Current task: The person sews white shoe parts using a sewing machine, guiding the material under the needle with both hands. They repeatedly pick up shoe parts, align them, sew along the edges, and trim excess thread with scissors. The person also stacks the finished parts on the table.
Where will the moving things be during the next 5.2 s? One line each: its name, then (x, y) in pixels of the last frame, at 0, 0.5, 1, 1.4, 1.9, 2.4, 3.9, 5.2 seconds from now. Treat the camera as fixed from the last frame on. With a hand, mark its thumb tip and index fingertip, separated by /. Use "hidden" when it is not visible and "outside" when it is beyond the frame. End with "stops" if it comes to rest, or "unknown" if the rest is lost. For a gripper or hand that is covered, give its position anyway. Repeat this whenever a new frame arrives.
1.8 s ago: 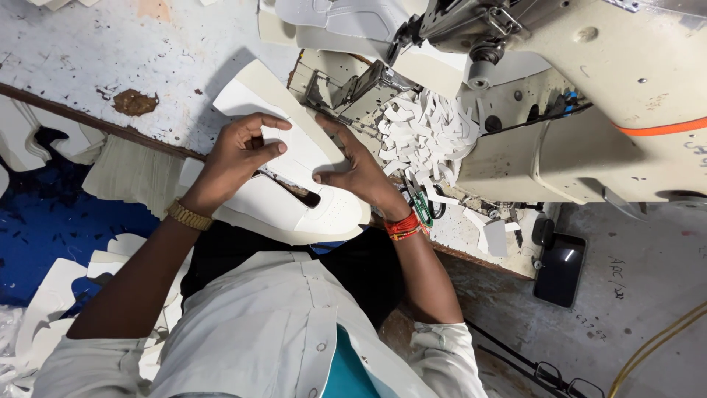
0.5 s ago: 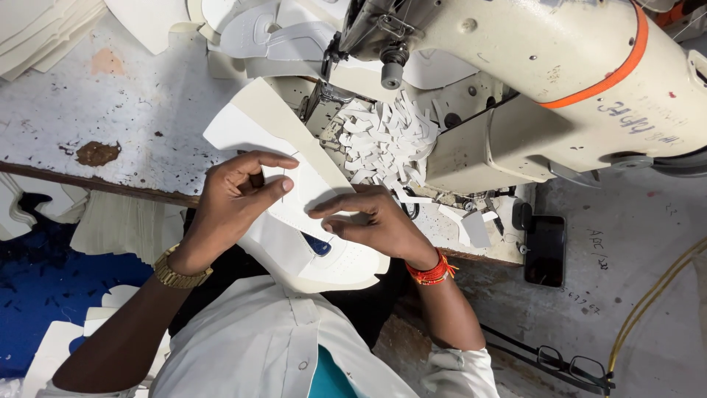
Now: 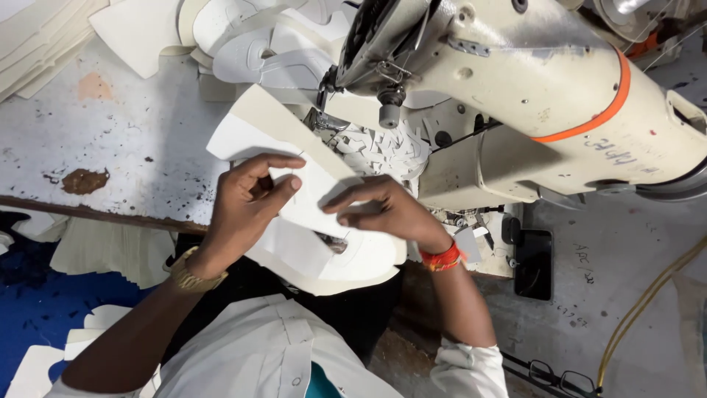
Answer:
white shoe upper: (304, 199) (328, 165) (324, 146) (312, 134) (316, 133) (304, 141) (294, 150) (286, 145)
left hand: (298, 184)/(303, 166) (321, 139)/(322, 122) (317, 121)/(318, 107) (321, 124)/(317, 112) (317, 120)/(310, 115) (314, 106)/(304, 100) (306, 92)/(321, 82) (310, 109)/(315, 80)
right hand: (344, 224)/(329, 210) (364, 179)/(350, 164) (358, 159)/(346, 145) (345, 165)/(345, 132) (324, 169)/(328, 125) (321, 171)/(315, 118) (301, 159)/(314, 109) (295, 177)/(313, 114)

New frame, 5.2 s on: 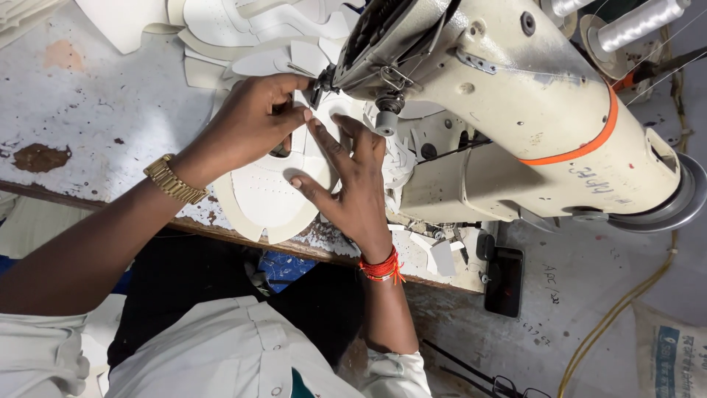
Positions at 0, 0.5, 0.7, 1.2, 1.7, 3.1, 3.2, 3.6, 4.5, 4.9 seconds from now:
white shoe upper: (282, 149) (286, 149) (286, 150) (288, 142) (290, 138) (282, 133) (283, 134) (283, 122) (291, 109) (297, 103)
sewing machine handwheel: (669, 205) (669, 205) (669, 205) (669, 205) (669, 205) (669, 205) (669, 205) (669, 205) (676, 182) (679, 190)
left hand: (309, 116)/(316, 87) (308, 115)/(315, 93) (308, 113)/(317, 91) (309, 108)/(323, 94) (307, 129)/(310, 86) (301, 125)/(313, 85) (304, 122)/(316, 85) (309, 115)/(323, 88) (314, 105)/(326, 59) (315, 107)/(320, 54)
right hand: (289, 182)/(313, 121) (288, 182)/(313, 121) (287, 181)/(313, 120) (288, 171)/(318, 117) (290, 180)/(316, 124) (279, 183)/(306, 126) (282, 180)/(309, 123) (285, 169)/(316, 111) outside (684, 215)/(663, 196)

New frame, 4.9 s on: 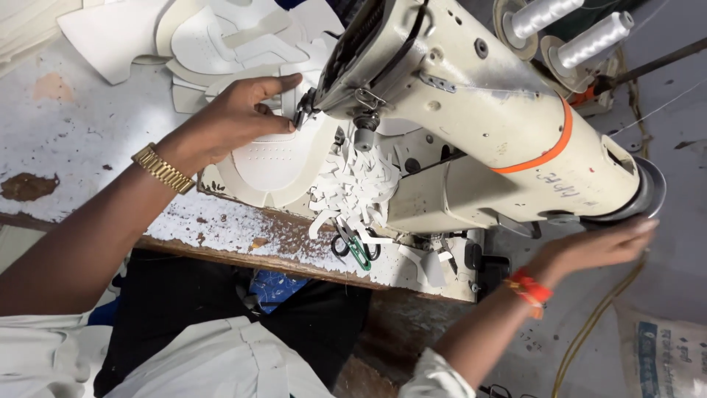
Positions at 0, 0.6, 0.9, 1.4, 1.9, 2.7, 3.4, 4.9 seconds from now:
white shoe upper: (276, 127) (284, 126) (283, 127) (283, 128) (285, 128) (273, 176) stops
green thread snips: (356, 245) (356, 245) (356, 245) (356, 245) (356, 245) (356, 245) (366, 281) hidden
sewing machine handwheel: (641, 197) (634, 197) (632, 203) (621, 205) stops
left hand: (293, 131)/(297, 80) (288, 172)/(247, 101) (287, 171)/(246, 102) (281, 137)/(258, 95) (281, 134)/(260, 93) (251, 255)/(253, 224) (225, 154)/(231, 140) unknown
right hand: (649, 220)/(630, 202) (677, 174)/(666, 155) (666, 172)/(646, 160) (635, 148)/(634, 148) (637, 156)/(638, 157) (423, 245)/(431, 234) (381, 264)/(378, 262) (339, 229)/(357, 223)

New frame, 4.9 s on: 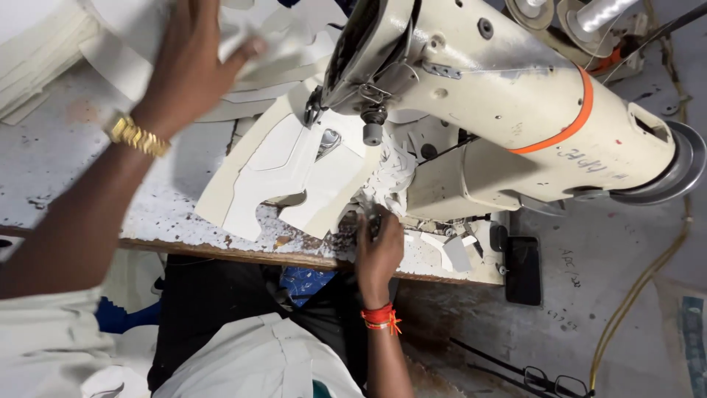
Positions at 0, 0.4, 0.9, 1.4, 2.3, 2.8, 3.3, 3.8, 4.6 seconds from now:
white shoe upper: (298, 160) (286, 175) (283, 173) (275, 164) (269, 130) (291, 128) (289, 119) (290, 107) (209, 88)
green thread snips: hidden (386, 260) (386, 260) (386, 260) (386, 260) hidden hidden hidden (373, 250)
right hand: (361, 216)/(378, 208) (317, 192)/(329, 164) (306, 184)/(318, 156) (304, 169)/(312, 146) (317, 130)/(319, 117) (325, 124)/(324, 112) (330, 174)/(327, 156) (347, 120)/(355, 109) (367, 255)/(380, 239)

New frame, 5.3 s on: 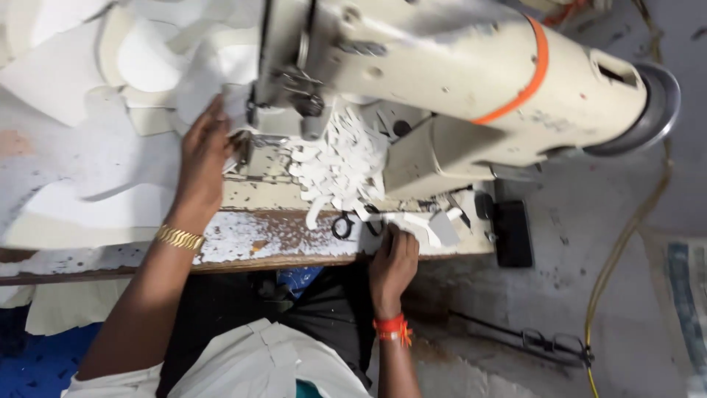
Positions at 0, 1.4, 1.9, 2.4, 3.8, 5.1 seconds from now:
white shoe upper: (221, 83) hidden (178, 36) stops
small white fabric strip: hidden hidden hidden hidden (308, 256) (216, 241)
right hand: (387, 238)/(391, 225) (313, 241)/(313, 220) (353, 181)/(357, 165) (345, 125)/(344, 120) (309, 265)/(306, 253) (225, 240)/(221, 236)

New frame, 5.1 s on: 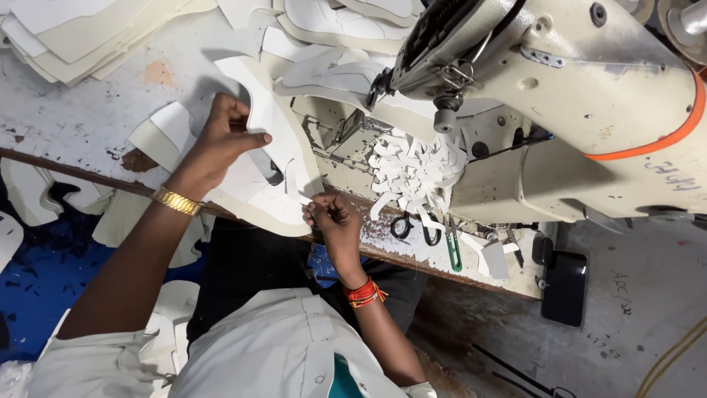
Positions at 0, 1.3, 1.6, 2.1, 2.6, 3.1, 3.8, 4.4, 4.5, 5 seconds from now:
white shoe upper: (256, 160) (259, 195) (262, 195) (264, 196) (266, 196) (288, 197) stops
left hand: (265, 136)/(247, 112) (268, 183)/(262, 177) (274, 187)/(263, 177) (277, 188)/(273, 173) (278, 189)/(275, 169) (295, 188)/(294, 168) stops
right hand: (315, 205)/(313, 200) (307, 205)/(307, 199) (304, 202)/(306, 196) (300, 200)/(304, 195) (304, 202)/(306, 194) (319, 195)/(321, 167) (320, 209)/(316, 182) (314, 210)/(315, 174) (314, 211)/(315, 174) (313, 209)/(316, 168)

